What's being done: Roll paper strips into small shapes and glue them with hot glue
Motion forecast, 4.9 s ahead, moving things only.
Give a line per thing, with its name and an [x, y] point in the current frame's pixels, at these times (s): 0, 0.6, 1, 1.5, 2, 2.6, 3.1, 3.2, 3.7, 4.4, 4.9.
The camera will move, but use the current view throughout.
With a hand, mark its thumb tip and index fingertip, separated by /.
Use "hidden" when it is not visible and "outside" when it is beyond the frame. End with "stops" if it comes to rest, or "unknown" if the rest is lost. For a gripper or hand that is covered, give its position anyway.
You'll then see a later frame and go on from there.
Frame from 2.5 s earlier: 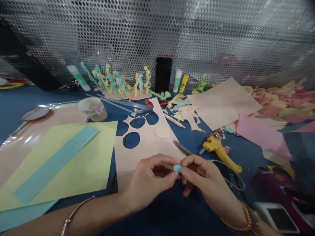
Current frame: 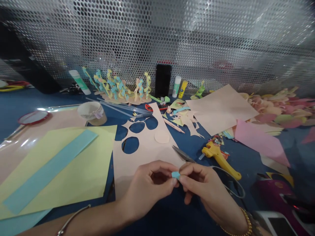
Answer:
right hand: [178, 179]/[178, 181] [177, 181]/[179, 183] [180, 174]/[178, 179] [178, 176]/[180, 182] [178, 178]/[179, 180] [180, 174]/[179, 180] [179, 175]/[179, 181] [178, 175]/[179, 181] [180, 175]/[179, 172] [178, 178]/[181, 179] [179, 176]/[179, 181]

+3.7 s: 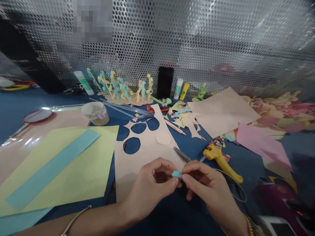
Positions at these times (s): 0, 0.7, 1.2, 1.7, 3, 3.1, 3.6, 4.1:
right hand: [182, 176]/[180, 174] [179, 179]/[182, 180] [180, 177]/[180, 182] [178, 182]/[181, 185] [178, 179]/[179, 180] [178, 180]/[178, 180] [178, 182]/[181, 182] [178, 178]/[178, 179]

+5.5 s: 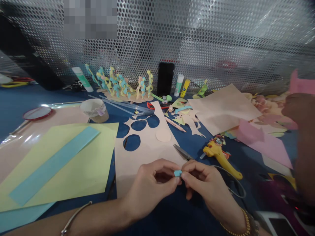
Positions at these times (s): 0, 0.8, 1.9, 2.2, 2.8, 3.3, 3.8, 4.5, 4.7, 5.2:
left hand: [180, 178]/[182, 172] [181, 178]/[180, 170] [180, 174]/[181, 172] [180, 171]/[179, 168] [180, 171]/[179, 167] [180, 174]/[180, 171] [181, 173]/[180, 170] [181, 173]/[179, 170] [180, 172]/[179, 169] [182, 174]/[181, 171]

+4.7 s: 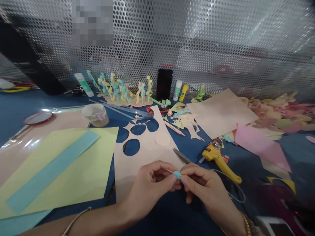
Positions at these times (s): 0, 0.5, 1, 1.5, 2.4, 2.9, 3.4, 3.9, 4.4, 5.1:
left hand: [180, 176]/[178, 173] [181, 178]/[180, 175] [180, 177]/[179, 174] [180, 177]/[179, 174] [180, 177]/[181, 176] [180, 175]/[179, 178] [178, 175]/[179, 181] [178, 174]/[178, 182] [178, 175]/[181, 181] [177, 172]/[180, 179]
right hand: [180, 177]/[177, 179] [180, 177]/[180, 180] [179, 176]/[177, 180] [179, 176]/[179, 183] [177, 182]/[179, 184] [178, 180]/[177, 182] [177, 182]/[178, 185] [178, 179]/[178, 184] stops

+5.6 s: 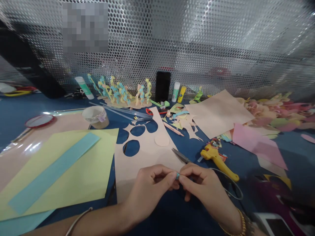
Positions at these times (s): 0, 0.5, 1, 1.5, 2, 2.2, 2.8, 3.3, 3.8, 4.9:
left hand: [177, 173]/[179, 180] [178, 173]/[180, 178] [177, 173]/[179, 176] [175, 170]/[177, 174] [176, 173]/[178, 176] [176, 173]/[179, 176] [176, 172]/[178, 175] [176, 173]/[178, 176] [178, 181]/[183, 172] [175, 179]/[181, 172]

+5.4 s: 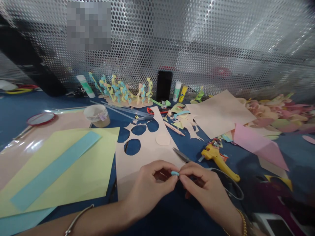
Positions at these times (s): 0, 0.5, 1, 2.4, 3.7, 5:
left hand: [177, 176]/[179, 173] [176, 177]/[179, 172] [176, 177]/[179, 173] [177, 180]/[181, 172] [176, 181]/[182, 174] [176, 184]/[185, 176]

